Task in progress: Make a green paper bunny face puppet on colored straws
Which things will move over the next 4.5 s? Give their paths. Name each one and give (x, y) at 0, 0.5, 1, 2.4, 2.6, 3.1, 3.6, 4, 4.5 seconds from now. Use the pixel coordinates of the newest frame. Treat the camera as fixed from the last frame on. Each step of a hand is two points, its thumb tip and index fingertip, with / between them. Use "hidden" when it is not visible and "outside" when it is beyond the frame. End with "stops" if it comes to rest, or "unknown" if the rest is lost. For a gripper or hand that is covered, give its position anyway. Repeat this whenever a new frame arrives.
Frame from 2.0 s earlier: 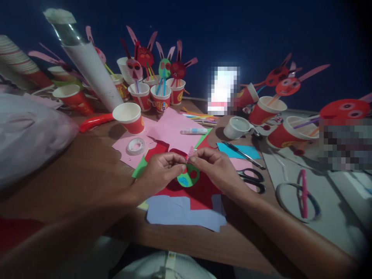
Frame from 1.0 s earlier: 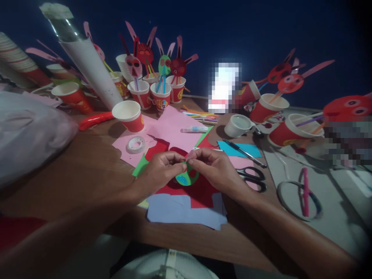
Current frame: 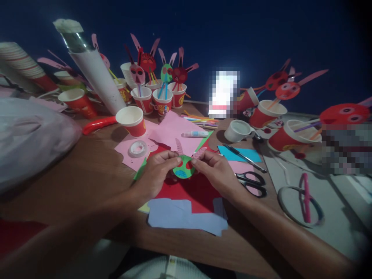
green paper bunny face: (184, 167) (184, 168) (188, 171) (187, 177) (187, 177) (188, 178) (188, 180) (184, 174) (185, 175)
pink paper bunny ear: (179, 146) (183, 146) (187, 151) (177, 158) (178, 158) (180, 163) (180, 162) (176, 157) (177, 158)
pink paper bunny ear: (196, 156) (196, 156) (199, 159) (198, 163) (198, 163) (198, 164) (199, 163) (195, 159) (196, 159)
left hand: (183, 158)/(180, 162) (183, 158)/(180, 162) (186, 161)/(184, 166) (186, 163)/(182, 170) (186, 163)/(182, 171) (185, 166)/(184, 172) (188, 169)/(186, 170) (183, 163)/(182, 165) (183, 164)/(183, 165)
right hand: (191, 159)/(195, 166) (192, 161)/(195, 167) (189, 161)/(191, 163) (188, 167)/(188, 168) (188, 168)/(188, 169) (188, 169)/(189, 170) (187, 169)/(189, 169) (190, 166)/(193, 169) (193, 161)/(196, 168)

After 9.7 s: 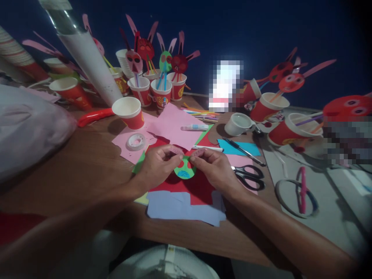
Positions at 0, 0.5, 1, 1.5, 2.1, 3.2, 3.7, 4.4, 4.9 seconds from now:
green paper bunny face: (185, 167) (183, 166) (184, 165) (183, 161) (184, 161) (165, 158) (169, 183) (171, 187) (171, 187)
pink paper bunny ear: (177, 151) (175, 149) (175, 148) (173, 147) (171, 150) hidden hidden hidden (175, 167)
pink paper bunny ear: (196, 153) (195, 153) (194, 150) (193, 143) (196, 151) (184, 153) (184, 180) stops
left hand: (183, 157)/(184, 157) (183, 155)/(181, 156) (183, 153)/(182, 154) (180, 150)/(179, 156) (179, 149)/(177, 156) (158, 158)/(157, 158) (162, 195)/(170, 199) (167, 177)/(168, 186) (167, 165)/(170, 169)
right hand: (190, 157)/(193, 162) (190, 156)/(189, 159) (195, 151)/(190, 155) (188, 156)/(191, 160) (189, 156)/(192, 160) (194, 157)/(193, 153) (196, 153)/(195, 150) (198, 150)/(197, 148) (197, 149)/(196, 148)

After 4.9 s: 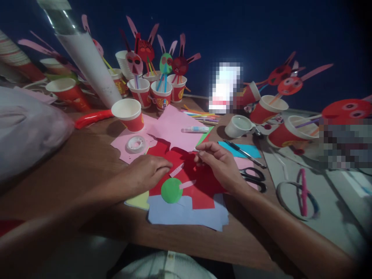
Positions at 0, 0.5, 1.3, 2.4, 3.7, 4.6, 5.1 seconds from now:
white glue stick: (195, 130) (195, 130) (195, 130) (183, 152) (201, 201) (191, 201) (185, 202)
left hand: (168, 168)/(171, 172) (169, 213)/(179, 199) (170, 220)/(179, 200) (187, 165)/(191, 161) (170, 214)/(167, 209) stops
right hand: (199, 152)/(198, 151) (234, 131)/(230, 128) (205, 133)/(201, 133) (192, 161)/(180, 153) (198, 204)/(196, 195) (186, 200)/(184, 195) (187, 196)/(179, 194)

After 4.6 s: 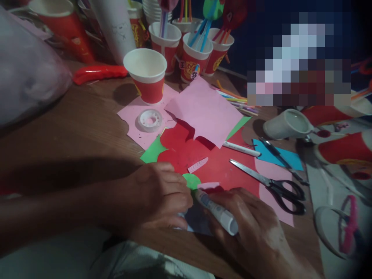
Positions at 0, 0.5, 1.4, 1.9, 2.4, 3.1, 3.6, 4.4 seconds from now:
white glue stick: (217, 212) (211, 213) (267, 179) (239, 174) (235, 181) (234, 173) (233, 183) (236, 176)
left hand: (188, 222)/(185, 210) (187, 224)/(183, 212) (172, 185)/(188, 187) (247, 183)/(239, 163) (244, 194)/(240, 172) (241, 188)/(239, 165) (243, 194)/(244, 176) (244, 189)/(243, 170)
right hand: (211, 209)/(208, 202) (214, 206)/(203, 200) (273, 188)/(262, 170) (266, 195)/(247, 178) (274, 187)/(251, 211) (262, 196)/(253, 224) (258, 184)/(249, 222) (255, 204)/(248, 178)

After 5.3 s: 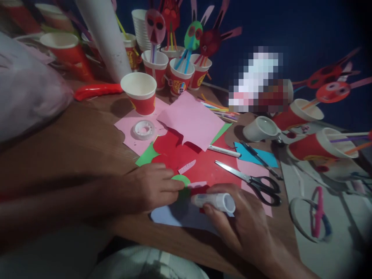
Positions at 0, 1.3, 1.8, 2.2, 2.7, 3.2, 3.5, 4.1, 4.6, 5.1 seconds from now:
white glue stick: (213, 202) (196, 202) (200, 195) (216, 183) (237, 166) (229, 172) (224, 170) (221, 169) (224, 170) (208, 170)
left hand: (175, 197)/(177, 202) (173, 200)/(168, 202) (172, 203)/(168, 204) (173, 198)/(174, 202) (168, 182)/(174, 195) (180, 166)/(187, 164) (191, 148)/(193, 134) (203, 152)/(208, 137) (217, 178)/(220, 157) (210, 173)/(204, 171)
right hand: (207, 206)/(207, 196) (190, 205)/(189, 198) (196, 197)/(194, 189) unknown

